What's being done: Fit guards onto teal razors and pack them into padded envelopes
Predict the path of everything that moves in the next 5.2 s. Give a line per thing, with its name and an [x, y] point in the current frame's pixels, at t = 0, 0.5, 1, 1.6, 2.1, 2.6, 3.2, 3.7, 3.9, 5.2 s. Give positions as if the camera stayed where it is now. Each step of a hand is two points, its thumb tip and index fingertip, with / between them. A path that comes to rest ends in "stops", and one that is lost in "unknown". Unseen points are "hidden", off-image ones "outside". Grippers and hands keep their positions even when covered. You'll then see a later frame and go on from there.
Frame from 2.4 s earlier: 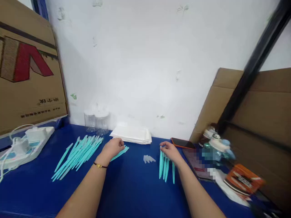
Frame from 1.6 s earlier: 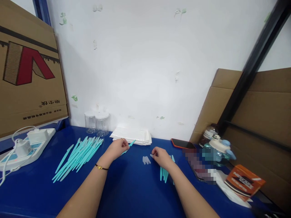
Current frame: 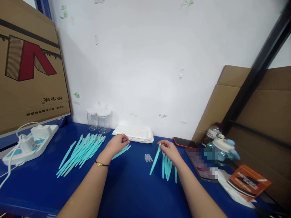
teal razor: [155, 160] [161, 168] [161, 168] [161, 168] [161, 168] [161, 168] [161, 168] [161, 168] [161, 168] hidden
teal razor: hidden hidden [129, 150] [134, 155] [137, 156] [142, 159] [159, 168] stops
clear razor guard: [151, 158] [151, 158] [152, 158] [155, 160] [151, 149] [152, 147] [156, 153] [156, 153] [156, 153] hidden
left hand: [130, 142]/[128, 142] [122, 152]/[122, 152] [129, 151]/[129, 151] [136, 155]/[136, 154] [140, 156]/[139, 155] [148, 156]/[146, 156] [128, 139]/[127, 140] [129, 140]/[128, 141] [129, 140]/[128, 141] [123, 153]/[124, 152]
right hand: [160, 146]/[158, 144] [152, 156]/[152, 156] [155, 159]/[152, 155] [158, 161]/[158, 161] [152, 147]/[152, 147] [152, 147]/[152, 147] [168, 147]/[167, 145] [170, 154]/[172, 153] [172, 155]/[173, 153] [152, 157]/[150, 158]

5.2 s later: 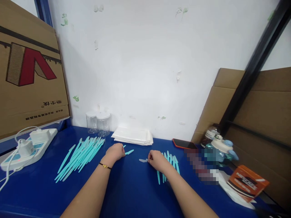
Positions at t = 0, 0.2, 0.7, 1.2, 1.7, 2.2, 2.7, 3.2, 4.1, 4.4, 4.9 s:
teal razor: [124, 154] [131, 153] [136, 155] [151, 161] [158, 171] [158, 171] [158, 171] [158, 171] hidden hidden hidden
teal razor: hidden hidden [113, 153] [113, 153] [117, 152] [134, 154] [136, 157] [140, 160] hidden hidden hidden
clear razor guard: [147, 160] [150, 149] [150, 147] [155, 146] hidden hidden hidden hidden hidden hidden hidden
clear razor guard: [142, 160] [142, 160] [142, 160] [142, 160] [142, 160] [151, 147] [149, 147] [148, 146] hidden hidden hidden
bunch of teal razors: hidden hidden hidden hidden hidden hidden hidden hidden [164, 166] [162, 162] [161, 156]
left hand: [123, 155]/[123, 155] [133, 154]/[131, 154] [139, 156]/[137, 156] [142, 151]/[140, 151] [117, 153]/[118, 153] [138, 154]/[136, 153] [141, 157]/[140, 156] [147, 158]/[143, 157] [153, 149]/[155, 153] [149, 148]/[150, 151] [146, 147]/[147, 150]
right hand: [151, 159]/[149, 160] [150, 149]/[150, 149] [151, 144]/[151, 144] [155, 143]/[153, 143] [149, 155]/[148, 155] [151, 149]/[150, 149] [151, 146]/[149, 145] [147, 149]/[146, 148] [157, 160]/[169, 158] [160, 169]/[167, 158] [165, 165]/[165, 158]

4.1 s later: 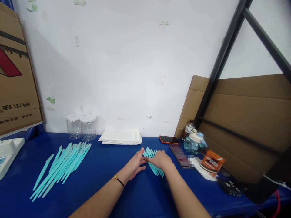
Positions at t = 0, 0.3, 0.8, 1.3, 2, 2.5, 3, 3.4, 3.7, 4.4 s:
bunch of teal razors: [154, 162] [152, 159] [150, 154] [149, 146] [155, 153] [159, 149] [162, 149] [162, 149] [161, 152] [157, 150]
white padded envelope: [121, 135] [121, 135] [121, 135] [121, 135] [121, 135] [121, 135] [123, 136] [124, 136] [134, 145] [127, 158]
left hand: [144, 148]/[145, 152] [139, 147]/[140, 150] [136, 147]/[137, 150] [144, 133]/[149, 132] [156, 137]/[158, 135] [121, 141]/[125, 134] [123, 139]/[124, 140] [124, 138]/[123, 140] [138, 150]/[137, 151] [140, 164]/[146, 139]
right hand: [147, 157]/[158, 154] [150, 166]/[155, 154] [154, 161]/[153, 155] [146, 151]/[144, 146] [148, 148]/[148, 147] [155, 142]/[154, 143] [158, 140]/[155, 143] [157, 141]/[155, 143] [157, 141]/[156, 149] [148, 156]/[148, 148]

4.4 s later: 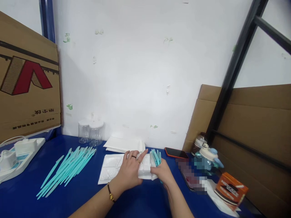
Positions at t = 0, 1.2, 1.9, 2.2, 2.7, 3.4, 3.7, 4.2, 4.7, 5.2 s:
bunch of teal razors: [158, 163] [151, 145] [144, 143] hidden hidden hidden hidden hidden hidden hidden
white padded envelope: [126, 168] [134, 161] [134, 157] [137, 155] [144, 177] [140, 185] [141, 190] [164, 183] [170, 178] [170, 181]
left hand: [139, 176]/[146, 150] [146, 155]/[137, 141] [147, 154]/[128, 138] [133, 146]/[128, 138] [141, 146]/[142, 140] [144, 148]/[141, 139] [146, 152]/[144, 141] [152, 150]/[153, 147] [140, 153]/[139, 147] [126, 154]/[127, 151]
right hand: [147, 168]/[149, 160] [145, 140]/[144, 138] [144, 133]/[144, 127] [146, 135]/[146, 134] [152, 147]/[149, 139] [153, 150]/[151, 145] [152, 155]/[148, 155] [161, 163]/[149, 155] [168, 163]/[171, 153] [156, 167]/[158, 159]

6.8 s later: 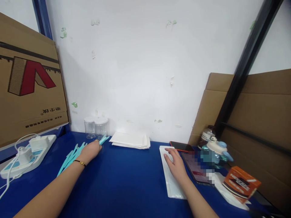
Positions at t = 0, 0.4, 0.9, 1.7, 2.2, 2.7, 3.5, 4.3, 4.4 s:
bunch of teal razors: [96, 147] [129, 156] [138, 167] [137, 168] [139, 166] [142, 167] [144, 167] [146, 164] [147, 164]
left hand: [99, 146]/[98, 147] [135, 145]/[133, 148] [147, 156]/[146, 157] [146, 156]/[146, 158] [140, 152]/[143, 151] [141, 155]/[144, 153] [139, 159]/[137, 145] [96, 151]/[94, 150] [97, 151]/[95, 151]
right hand: [166, 155]/[164, 150] [149, 145]/[146, 147] [149, 149]/[149, 151] [143, 151]/[145, 155] [143, 152]/[145, 155] [138, 156]/[140, 160] [141, 162]/[140, 164] [142, 160]/[140, 159] [142, 160]/[141, 159]

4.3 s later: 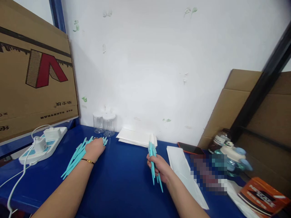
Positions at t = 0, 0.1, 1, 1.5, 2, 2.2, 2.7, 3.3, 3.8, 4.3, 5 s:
bunch of teal razors: [155, 163] [155, 164] [161, 163] [158, 155] [160, 154] [160, 157] [162, 168] [162, 170] stops
teal razor: hidden [99, 148] [153, 164] [152, 160] hidden hidden hidden hidden hidden hidden hidden
teal razor: hidden hidden hidden hidden hidden hidden hidden hidden [164, 160] [151, 166] [125, 159]
clear razor guard: hidden hidden hidden hidden hidden hidden hidden hidden [163, 147] [155, 151] [153, 162]
left hand: [103, 146]/[101, 145] [104, 146]/[103, 146] [155, 159]/[154, 159] [156, 159]/[155, 155] [147, 157]/[148, 149] [149, 155]/[149, 149] [154, 165]/[156, 157] [153, 163]/[156, 155] [156, 156]/[156, 151] [156, 162]/[152, 161] [127, 156]/[126, 154]
right hand: [149, 159]/[148, 158] [150, 159]/[148, 158] [152, 151]/[153, 155] [153, 149]/[153, 149] [155, 149]/[154, 149] [155, 152]/[156, 150] [158, 165]/[163, 160] [165, 157]/[166, 158] [163, 151]/[164, 155] [157, 148]/[156, 153] [152, 158]/[154, 162]

